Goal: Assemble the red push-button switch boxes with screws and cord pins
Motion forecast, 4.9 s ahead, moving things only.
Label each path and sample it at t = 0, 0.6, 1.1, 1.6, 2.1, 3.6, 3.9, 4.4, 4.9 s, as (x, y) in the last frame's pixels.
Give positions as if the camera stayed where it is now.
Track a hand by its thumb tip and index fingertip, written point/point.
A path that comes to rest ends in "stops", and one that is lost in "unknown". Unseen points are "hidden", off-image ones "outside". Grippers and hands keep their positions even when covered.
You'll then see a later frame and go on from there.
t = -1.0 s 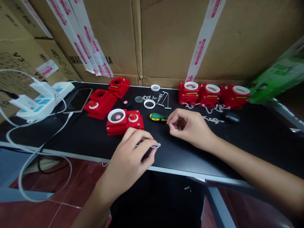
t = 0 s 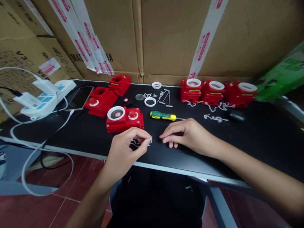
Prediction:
white cord with pin: (144, 143) (143, 143) (144, 142) (143, 143) (143, 142) (147, 143) (148, 143) (149, 140) (151, 141)
right hand: (161, 143)/(161, 143) (157, 145)/(151, 142) (160, 142)/(156, 143) (164, 139)/(159, 141) (161, 142)/(160, 142) (154, 145)/(157, 137) (154, 143)/(154, 138) (154, 144)/(157, 139) (155, 146)/(160, 141)

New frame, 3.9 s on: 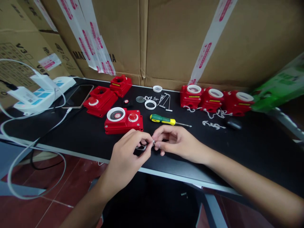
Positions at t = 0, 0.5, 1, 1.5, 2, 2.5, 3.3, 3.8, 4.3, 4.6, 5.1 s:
white cord with pin: (148, 146) (149, 143) (151, 144) (151, 144) (151, 146) (151, 145) (152, 144) (155, 143) (155, 144) (156, 147) (156, 147)
left hand: (149, 142)/(152, 143) (150, 142)/(153, 141) (151, 144)/(153, 143) (151, 144)/(154, 145) (152, 145)/(155, 146) (151, 143)/(153, 147) (151, 145)/(153, 144) (154, 145)/(156, 145) (152, 145)/(155, 146) (153, 147)/(157, 149) (154, 147)/(157, 149)
right hand: (155, 146)/(154, 141) (154, 147)/(157, 142) (155, 150)/(160, 145) (155, 150)/(159, 146) (155, 150)/(160, 148) (156, 149)/(159, 146) (158, 147)/(159, 147) (157, 150)/(157, 144) (157, 153)/(159, 146) (158, 155)/(161, 152) (159, 153)/(162, 151)

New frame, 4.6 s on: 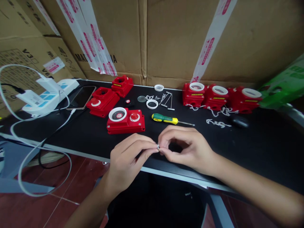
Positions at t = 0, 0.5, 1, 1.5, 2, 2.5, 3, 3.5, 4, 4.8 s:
right hand: (159, 155)/(163, 153) (160, 153)/(163, 151) (160, 154)/(163, 151) (162, 153)/(161, 152) (160, 150)/(161, 152) (163, 150)/(163, 153) (161, 149)/(162, 151) (160, 151)/(159, 151) (159, 149)/(158, 149) (157, 143)/(156, 145)

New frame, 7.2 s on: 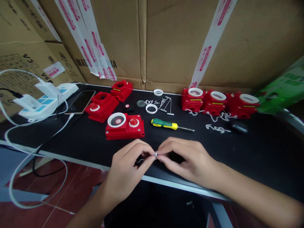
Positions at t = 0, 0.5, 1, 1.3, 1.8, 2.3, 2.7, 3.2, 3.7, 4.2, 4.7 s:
green and yellow screwdriver: (170, 125) (170, 125) (170, 125) (170, 125) (170, 125) (170, 125) (170, 125) (170, 125) (170, 125) (168, 123) (194, 122)
left hand: (151, 152)/(154, 157) (152, 153)/(156, 156) (153, 156)/(154, 157) (154, 153)/(154, 152) (155, 157)/(154, 159) (152, 158)/(157, 159) (151, 157)/(156, 160) (152, 158)/(157, 161) (148, 157)/(154, 160) (142, 154)/(144, 156) (140, 154)/(142, 156)
right hand: (161, 160)/(159, 159) (160, 158)/(160, 157) (161, 157)/(158, 157) (160, 156)/(158, 156) (159, 158)/(158, 159) (160, 156)/(160, 160) (159, 158)/(160, 160) (157, 159)/(160, 162) (156, 161)/(160, 157) (167, 126)/(164, 118) (196, 110)/(195, 114)

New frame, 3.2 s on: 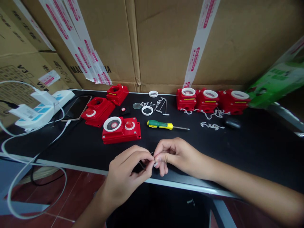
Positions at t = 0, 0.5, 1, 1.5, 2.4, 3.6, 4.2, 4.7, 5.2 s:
green and yellow screwdriver: (165, 125) (165, 125) (163, 124) (185, 122) (173, 133) (176, 134) (171, 135) (170, 140) (171, 143)
white cord with pin: (150, 161) (147, 162) (143, 160) (144, 159) (143, 159) stops
left hand: (148, 159)/(153, 162) (144, 159)/(149, 161) (139, 156)/(140, 158) (137, 156)/(138, 158) (137, 154)/(138, 156) (138, 152)/(139, 153) (137, 150)/(137, 153) (136, 151)/(138, 153) (113, 146)/(111, 135)
right hand: (152, 160)/(156, 162) (151, 161)/(155, 157) (162, 127)/(159, 119) (186, 110)/(186, 114) (180, 124)/(182, 121) (180, 126)/(184, 122) (178, 134)/(175, 120) (175, 135)/(170, 140) (175, 134)/(171, 144)

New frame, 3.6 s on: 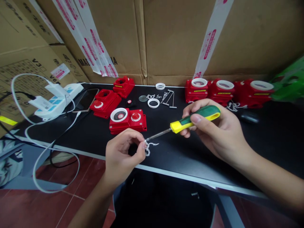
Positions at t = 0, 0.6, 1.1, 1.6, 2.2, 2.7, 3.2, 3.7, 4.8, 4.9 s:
red push-button switch box: (128, 120) (128, 120) (128, 120) (128, 120) (126, 128) (122, 132) (126, 128) (123, 123) stops
green and yellow screwdriver: (184, 124) (179, 125) (177, 131) (178, 134) (183, 129) (180, 137) (173, 132) (170, 130) stops
white cord with pin: (149, 148) (148, 148) (148, 148) (147, 148) (152, 147) (155, 148) (154, 145) (152, 141) stops
small metal screw: (146, 141) (144, 139) (145, 140) (143, 140) (149, 133) (151, 143) (146, 137) (143, 133) stops
left hand: (144, 142)/(145, 143) (143, 141)/(143, 143) (142, 141)/(144, 143) (120, 135)/(118, 124) (122, 139)/(124, 122) (124, 144)/(126, 128) (128, 135)/(129, 122) (128, 131)/(125, 118) stops
right hand: (189, 116)/(193, 113) (186, 124)/(183, 111) (182, 126)/(177, 132) (183, 125)/(178, 136) (188, 121)/(183, 130) (185, 131)/(181, 135) (176, 133)/(174, 130) (172, 130)/(172, 129) stops

